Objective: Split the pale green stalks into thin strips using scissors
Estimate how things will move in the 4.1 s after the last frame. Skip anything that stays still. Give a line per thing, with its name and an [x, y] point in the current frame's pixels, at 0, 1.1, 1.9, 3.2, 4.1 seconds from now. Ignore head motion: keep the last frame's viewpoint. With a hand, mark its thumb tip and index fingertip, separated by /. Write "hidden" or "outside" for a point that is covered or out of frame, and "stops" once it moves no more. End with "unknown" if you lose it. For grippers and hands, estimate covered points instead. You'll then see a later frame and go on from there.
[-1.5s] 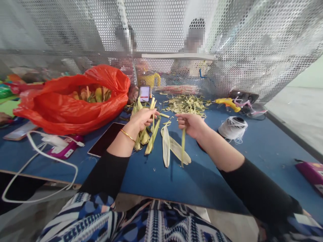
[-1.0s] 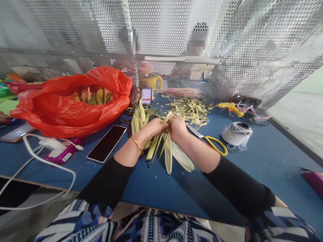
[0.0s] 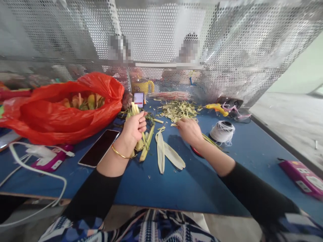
bundle of pale green husk strips: [137, 124] [170, 124] [165, 136] stops
narrow pale green husk: [208, 140] hidden [219, 144] stops
long pale green husk: [147, 143] [179, 133] [177, 148] [180, 151] [177, 152]
left hand: [144, 113]/[146, 114] [185, 131]/[183, 130] [185, 130]/[175, 130] [180, 130]/[175, 129] [179, 129]/[174, 131]
right hand: [177, 127]/[175, 128] [190, 116]/[197, 122] [177, 135]/[179, 137] [178, 132]/[182, 132] [172, 136]/[179, 134]

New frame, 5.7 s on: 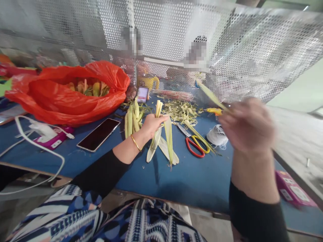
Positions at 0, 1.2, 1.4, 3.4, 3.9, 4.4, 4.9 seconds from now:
bundle of pale green husk strips: [157, 123] [163, 125] [163, 126] [155, 123] [170, 130] [160, 123] [168, 124]
long pale green husk: [169, 139] [171, 143] [171, 144] [170, 135] [181, 148] [180, 112] [174, 116]
left hand: [169, 118]/[164, 120] [175, 122]/[172, 125] [175, 122]/[171, 126] [166, 118]/[162, 121] [184, 131]/[177, 135] [172, 114]/[171, 118] [173, 114]/[180, 115]

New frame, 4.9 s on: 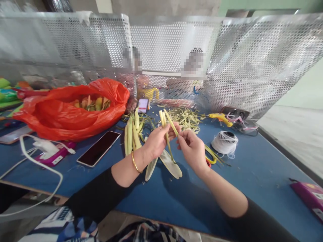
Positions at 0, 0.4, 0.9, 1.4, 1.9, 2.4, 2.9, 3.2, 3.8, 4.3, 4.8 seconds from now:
bundle of pale green husk strips: [167, 134] [168, 135] [177, 153] [176, 153] [175, 153] [168, 133] [173, 134] [172, 137] [161, 148] [160, 150] [160, 151]
red and yellow handled scissors: [208, 156] [208, 156] [208, 156] [208, 156] [208, 156] [208, 156] [208, 156] [208, 156] [194, 151] [181, 154] [181, 154]
left hand: [171, 124]/[178, 124] [173, 125]/[175, 130] [190, 140]/[189, 153] [190, 141]/[186, 152] [188, 136]/[182, 146] [165, 120]/[167, 128] [180, 139]/[180, 142] [177, 139]/[178, 146] [171, 134]/[173, 138] stops
right hand: [178, 137]/[178, 140] [181, 136]/[180, 139] [198, 127]/[180, 124] [208, 125]/[182, 121] [209, 120]/[187, 118] [170, 141]/[170, 149] [179, 140]/[178, 145] [179, 139]/[179, 146] [205, 160]/[203, 158] [204, 153]/[205, 152] [206, 151]/[204, 152]

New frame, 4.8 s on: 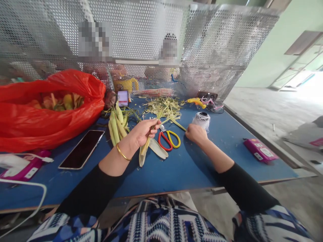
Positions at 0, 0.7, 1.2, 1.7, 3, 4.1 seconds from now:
bundle of pale green husk strips: [148, 138] [148, 140] [149, 141] [149, 140] [158, 144] [149, 138]
spool of white thread: [201, 121] [201, 121] [201, 121] [201, 121] [186, 124] [204, 125]
left hand: [158, 122]/[160, 124] [159, 122]/[160, 125] [160, 124]/[161, 126] [159, 123]/[162, 125] [164, 133]/[165, 132] [156, 125]/[159, 125]
right hand: [188, 131]/[187, 132] [186, 122]/[185, 124] [191, 129]/[188, 131] [192, 123]/[188, 124] [178, 125]/[185, 120] [171, 140]/[171, 136]

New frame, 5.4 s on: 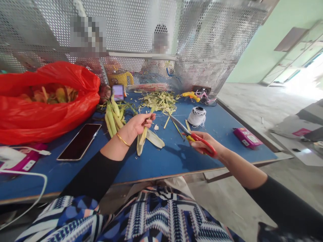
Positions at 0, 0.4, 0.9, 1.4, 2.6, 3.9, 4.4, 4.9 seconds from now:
bundle of pale green husk strips: [145, 132] [145, 132] [147, 130] [145, 126] [153, 130] [147, 127] [145, 118] [145, 121]
red and yellow handled scissors: [193, 136] [196, 127] [182, 131] [172, 138] stops
left hand: [152, 116]/[154, 115] [152, 115]/[154, 115] [154, 115]/[156, 115] [158, 108]/[160, 112] [164, 113]/[165, 117] [160, 122]/[161, 126] [157, 112]/[159, 116] [156, 116]/[158, 120]
right hand: [189, 144]/[181, 136] [199, 118]/[180, 127] [175, 117]/[175, 129] [169, 130]/[170, 129] [164, 113]/[160, 114] [168, 113]/[168, 119] [162, 120]/[164, 125] [161, 120]/[160, 127]

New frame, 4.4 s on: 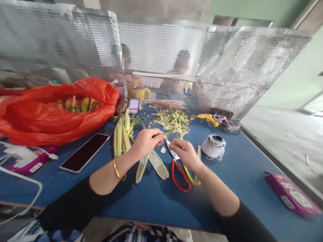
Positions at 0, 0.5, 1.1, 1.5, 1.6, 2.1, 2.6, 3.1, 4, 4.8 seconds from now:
bundle of pale green husk strips: [150, 141] [151, 143] [159, 146] [152, 143] [152, 144] [156, 149] [152, 145] [152, 147] [152, 159] [155, 156]
left hand: [165, 136]/[167, 141] [164, 139]/[165, 145] [169, 147]/[170, 153] [162, 139]/[164, 142] [162, 140]/[164, 142] [166, 152]/[166, 157] [162, 142]/[164, 146] [168, 140]/[167, 142] [167, 142]/[166, 141] [173, 146]/[170, 146]
right hand: [169, 145]/[171, 152] [167, 147]/[165, 156] [176, 138]/[177, 142] [171, 141]/[170, 147] [170, 143]/[168, 151] [172, 141]/[174, 149] [167, 145]/[167, 151] [174, 139]/[175, 143] [173, 139]/[171, 146] [175, 139]/[176, 143]

